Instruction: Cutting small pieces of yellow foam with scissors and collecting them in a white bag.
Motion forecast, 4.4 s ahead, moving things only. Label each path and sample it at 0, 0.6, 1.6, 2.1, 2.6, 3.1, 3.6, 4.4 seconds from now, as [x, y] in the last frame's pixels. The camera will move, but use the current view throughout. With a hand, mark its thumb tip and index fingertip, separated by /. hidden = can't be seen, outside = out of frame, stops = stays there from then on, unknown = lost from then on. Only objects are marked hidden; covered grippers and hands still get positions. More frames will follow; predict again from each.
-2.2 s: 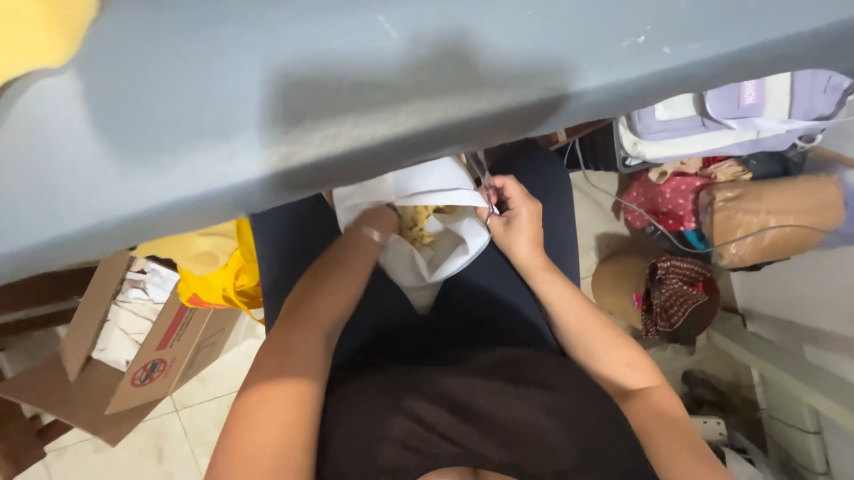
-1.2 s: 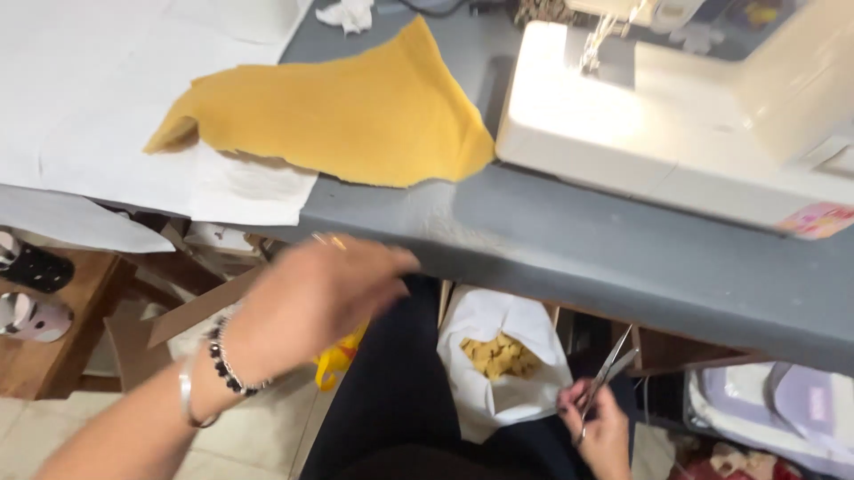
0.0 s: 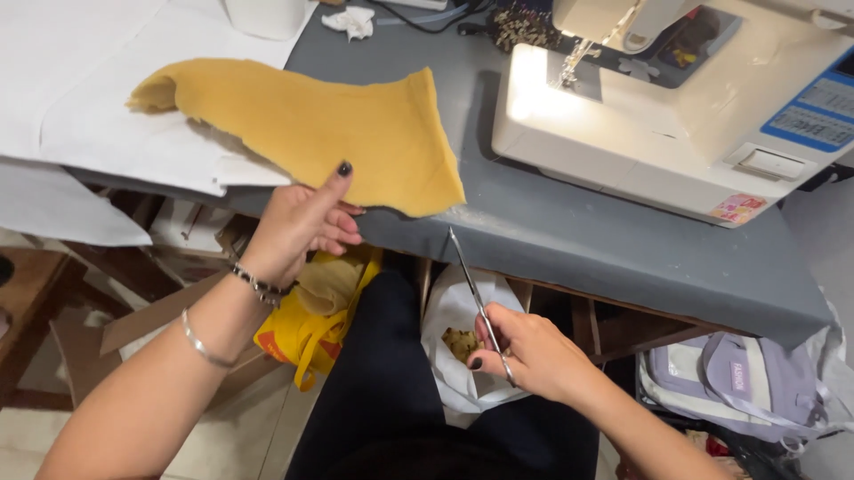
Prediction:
metal scissors: [480, 307] [498, 343] [521, 350] [533, 353] [544, 349] [552, 336] [548, 283] [484, 109]
large yellow foam sheet: [327, 133] [338, 168] [293, 241] [319, 270] [343, 255] [356, 270] [339, 235] [268, 90]
left hand: [350, 173]/[361, 216] [372, 201]/[389, 211] [451, 322]/[457, 341] [466, 325]/[473, 346] [486, 349]/[488, 375] [474, 368]/[472, 391] [442, 338]/[440, 369] [361, 191]/[364, 177]
right hand: [465, 359]/[491, 346] [472, 404]/[498, 371] [485, 399]/[520, 379] [493, 408]/[525, 368] [504, 406]/[523, 347] [508, 397]/[525, 351] [513, 332]/[524, 323] [473, 139]/[475, 167]

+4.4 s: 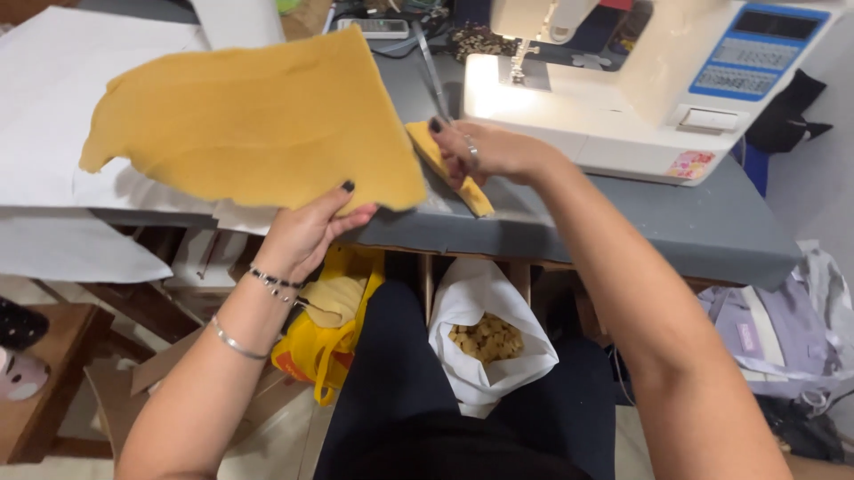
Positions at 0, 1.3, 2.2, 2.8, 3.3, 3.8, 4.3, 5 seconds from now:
metal scissors: [442, 107] [493, 220] [481, 217] [485, 177] [435, 147] [484, 184] [486, 223] [473, 208]
large yellow foam sheet: [260, 127] [294, 151] [311, 166] [333, 198] [321, 158] [238, 134] [265, 138] [297, 167]
left hand: [348, 196]/[350, 184] [420, 224]/[437, 241] [413, 236]/[429, 248] [437, 267]/[451, 276] [400, 218]/[407, 207] [364, 181]/[370, 167] [414, 185]/[430, 185] [432, 213]/[447, 221]
right hand: [435, 133]/[444, 159] [465, 272]/[495, 246] [447, 255]/[471, 247] [442, 215]/[449, 182] [408, 162]/[438, 187] [461, 241]/[475, 215] [460, 286]/[481, 250] [435, 261]/[474, 271]

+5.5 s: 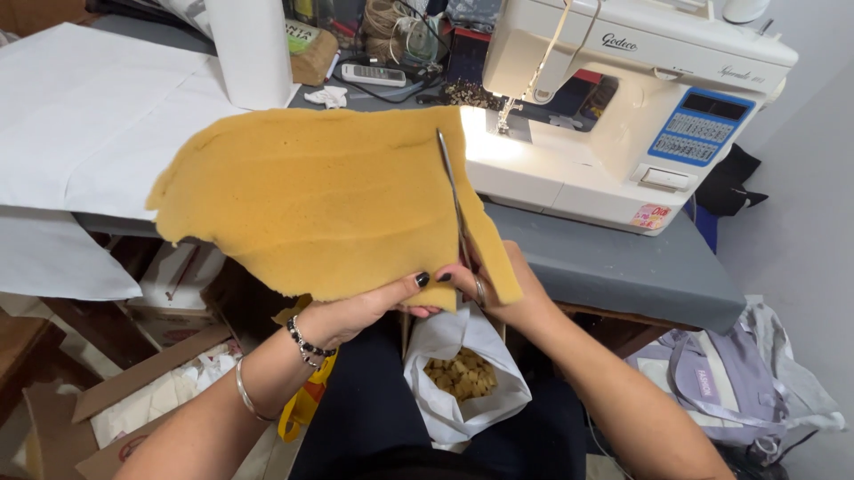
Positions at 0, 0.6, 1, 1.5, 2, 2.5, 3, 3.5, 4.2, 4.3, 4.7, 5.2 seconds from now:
metal scissors: [460, 224] [421, 177] [442, 178] [525, 185] [622, 338] [590, 414] [594, 418] [589, 414] [583, 420] [582, 417] [551, 416] [491, 417]
large yellow foam sheet: [320, 200] [317, 187] [294, 140] [277, 140] [277, 140] [277, 140] [277, 140] [277, 140] [277, 140] [277, 140] [277, 140] hidden
bunch of yellow foam strips: [414, 175] [414, 175] [414, 175] [414, 175] [523, 200] [510, 207] [481, 188] [488, 190] [496, 210] [498, 209] [468, 336] [460, 357]
left hand: [431, 270]/[445, 284] [398, 256]/[411, 256] [345, 202]/[347, 198] [420, 213]/[431, 206] [470, 185]/[465, 194] [406, 189]/[429, 194] [387, 169]/[407, 169] [390, 200]/[427, 167] [395, 222]/[415, 202] [399, 220]/[407, 206] [407, 371]/[424, 346] [448, 407]/[459, 362]
right hand: [435, 268]/[471, 279] [409, 189]/[429, 236] [457, 150]/[442, 208] [569, 177]/[509, 221] [632, 391]/[588, 373] [563, 431]/[561, 434] [571, 431]/[566, 436] [563, 429]/[561, 434] [555, 436]/[557, 438] [552, 437]/[554, 436] [526, 454]/[534, 450] [486, 446]/[492, 462]

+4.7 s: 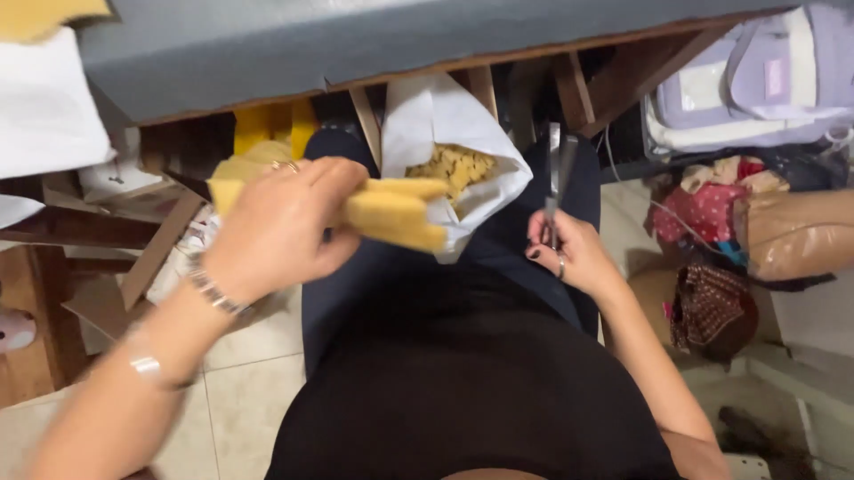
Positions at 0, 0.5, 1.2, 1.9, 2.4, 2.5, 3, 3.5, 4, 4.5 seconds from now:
metal scissors: [554, 200] [484, 218] [474, 215] [471, 221] [465, 211] stops
bunch of yellow foam strips: [360, 207] [424, 198] [408, 209] [403, 206] [406, 203] [405, 204] [420, 203] [420, 194] [419, 198] [426, 183]
left hand: [344, 230]/[357, 189] [432, 223]/[434, 167] [446, 210]/[443, 181] [441, 205]/[435, 181] [450, 204]/[445, 178] [447, 207]/[442, 184] [429, 210]/[419, 200] [434, 199]/[430, 182] [430, 200]/[432, 188] [425, 185]/[428, 169]
right hand: [527, 248]/[537, 241] [480, 253]/[494, 260] [461, 247]/[482, 251] [459, 239]/[477, 253] [456, 232]/[476, 256] [454, 237]/[476, 259] [458, 241]/[476, 260] [456, 235]/[470, 256] [448, 242]/[469, 261] [458, 232]/[469, 258]

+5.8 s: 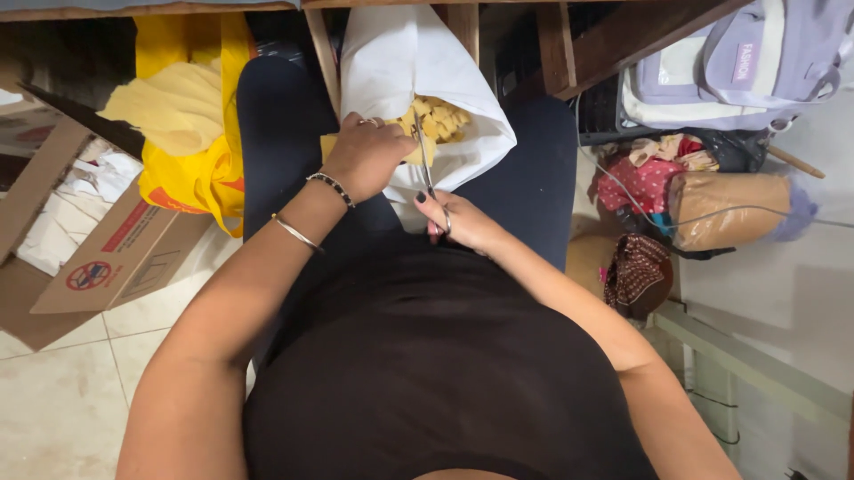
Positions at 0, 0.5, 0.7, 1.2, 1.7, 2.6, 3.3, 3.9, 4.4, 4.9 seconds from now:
metal scissors: [427, 176] [429, 179] [430, 177] [475, 128] [494, 134] [449, 178] [443, 179] [444, 182] stops
bunch of yellow foam strips: [380, 145] [380, 143] [382, 143] [408, 159] [385, 166] [375, 160] [379, 161] [384, 156] [387, 149] [393, 147]
left hand: [393, 154]/[403, 157] [389, 145]/[394, 143] [394, 148]/[393, 138] [428, 187]/[425, 140] [398, 199]/[377, 147] [363, 168]/[364, 155] [367, 168]/[372, 154] [377, 166]/[380, 150] [376, 156]/[380, 141] [389, 155]/[392, 139]
right hand: [417, 194]/[427, 223] [416, 200]/[434, 227] [420, 200]/[436, 229] [428, 174]/[438, 154] [449, 156]/[450, 151] [446, 204]/[465, 227] [438, 200]/[455, 226] [441, 203]/[456, 229] [452, 200]/[463, 231] [451, 206]/[467, 232]

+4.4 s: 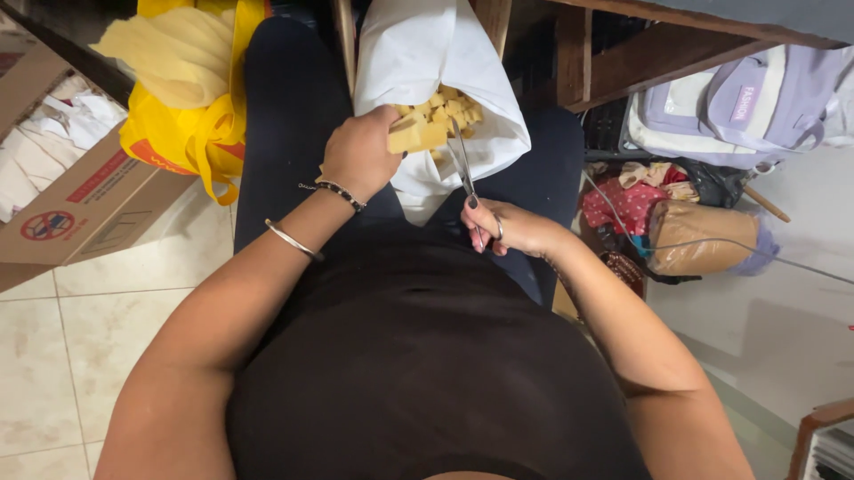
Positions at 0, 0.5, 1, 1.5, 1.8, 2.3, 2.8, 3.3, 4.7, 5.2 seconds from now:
metal scissors: [467, 180] [464, 178] [462, 182] [461, 179] [464, 178] [473, 177] [507, 125] [487, 133] [472, 176] [476, 187]
bunch of yellow foam strips: [407, 136] [413, 135] [420, 132] [423, 129] [408, 138] [412, 136] [423, 177] [421, 168] [376, 160] [381, 155]
left hand: [396, 142]/[400, 127] [408, 142]/[412, 126] [418, 139]/[419, 125] [426, 144]/[420, 122] [437, 147]/[430, 131] [443, 139]/[435, 122] [466, 203]/[464, 191] [439, 202]/[428, 174] [381, 170]/[378, 159] [382, 163]/[380, 158]
right hand: [467, 197]/[471, 230] [463, 203]/[475, 231] [457, 208]/[473, 228] [456, 207]/[469, 228] [465, 200]/[465, 230] [477, 193]/[474, 228] [464, 169]/[473, 151] [455, 174]/[460, 168] [467, 208]/[479, 230] [477, 210]/[478, 239]

